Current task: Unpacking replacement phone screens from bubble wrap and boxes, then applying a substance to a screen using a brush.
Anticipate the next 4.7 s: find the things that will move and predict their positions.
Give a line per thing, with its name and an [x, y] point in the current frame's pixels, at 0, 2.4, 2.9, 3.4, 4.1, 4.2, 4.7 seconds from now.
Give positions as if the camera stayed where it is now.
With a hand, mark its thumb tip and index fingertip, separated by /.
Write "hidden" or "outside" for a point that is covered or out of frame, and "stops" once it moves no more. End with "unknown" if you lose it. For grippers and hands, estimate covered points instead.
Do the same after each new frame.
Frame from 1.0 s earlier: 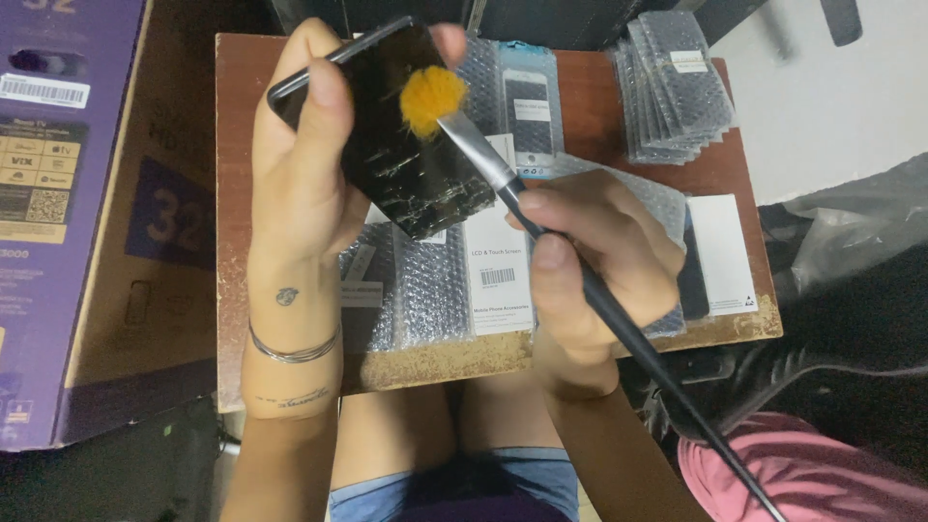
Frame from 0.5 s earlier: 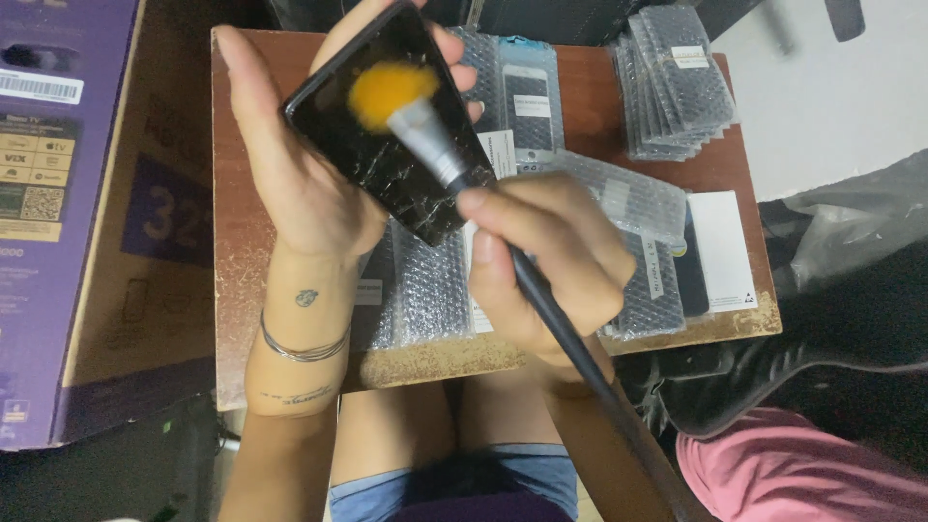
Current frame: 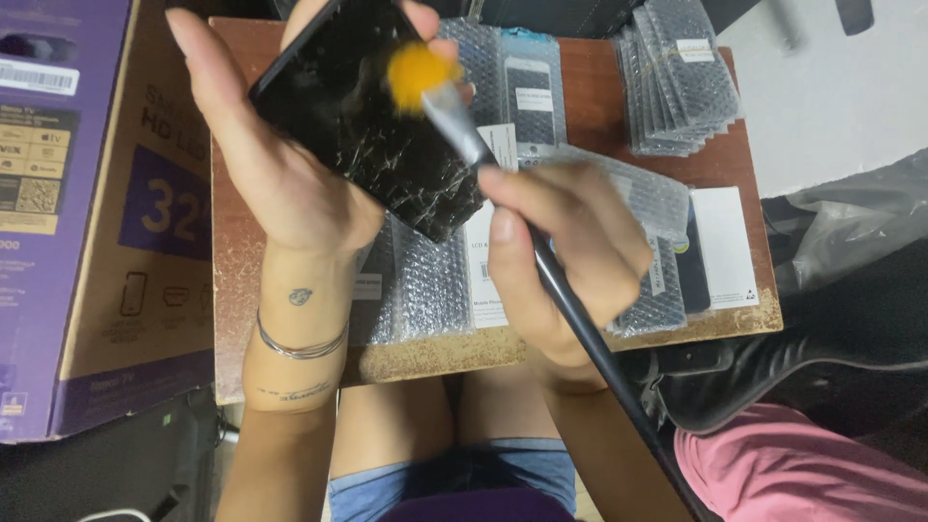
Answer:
cracked black phone screen: [374, 113] hidden [370, 166] [340, 152] [358, 163] [369, 157] [488, 188]
black brush with yellow bristles: [551, 276] [433, 228] stops
clear bubble wrap sleeve with label: [626, 190] [589, 172] [537, 242] [524, 240] [521, 252] [523, 254] [527, 244]
right hand: [496, 221]/[477, 185] [584, 225]/[605, 123] [508, 260]/[553, 180] [481, 276]/[560, 183] [474, 294]/[572, 196] [473, 295]/[571, 200] [472, 277]/[579, 193]

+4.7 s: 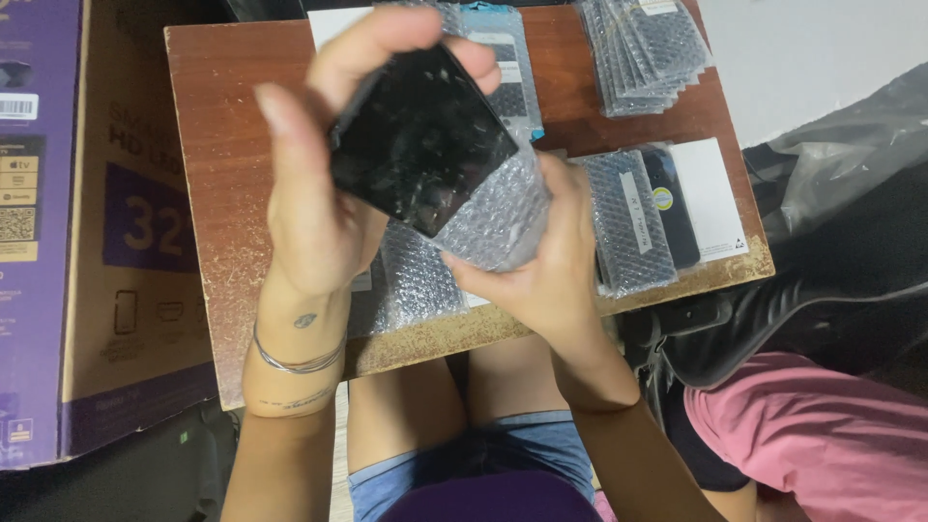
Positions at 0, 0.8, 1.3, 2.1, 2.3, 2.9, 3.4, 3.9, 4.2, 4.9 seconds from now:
cracked black phone screen: [432, 152] [345, 120] [327, 126] [463, 161] [491, 148] [514, 184] [524, 185] [511, 194] [588, 196] [534, 324]
clear bubble wrap sleeve with label: [497, 215] [457, 195] [457, 184] [490, 194] [506, 175] [511, 208] [519, 212] [494, 233] [539, 243] [531, 335]
left hand: [271, 96]/[431, 25] [194, 64]/[228, 20] [98, 84]/outside [360, 121]/[482, 83] [429, 124]/[526, 72] [487, 144]/[496, 65] [513, 166]/[495, 128] [505, 162]/[500, 167] [505, 283]/[572, 195] [552, 256]/[564, 208]
right hand: [449, 255]/[543, 157] [489, 240]/[515, 135] [455, 253]/[504, 139] [454, 238]/[521, 129] [467, 229]/[521, 121] [477, 217]/[476, 138] [529, 220]/[505, 140] [523, 260]/[524, 227] [538, 278]/[551, 239] [563, 263]/[584, 234]

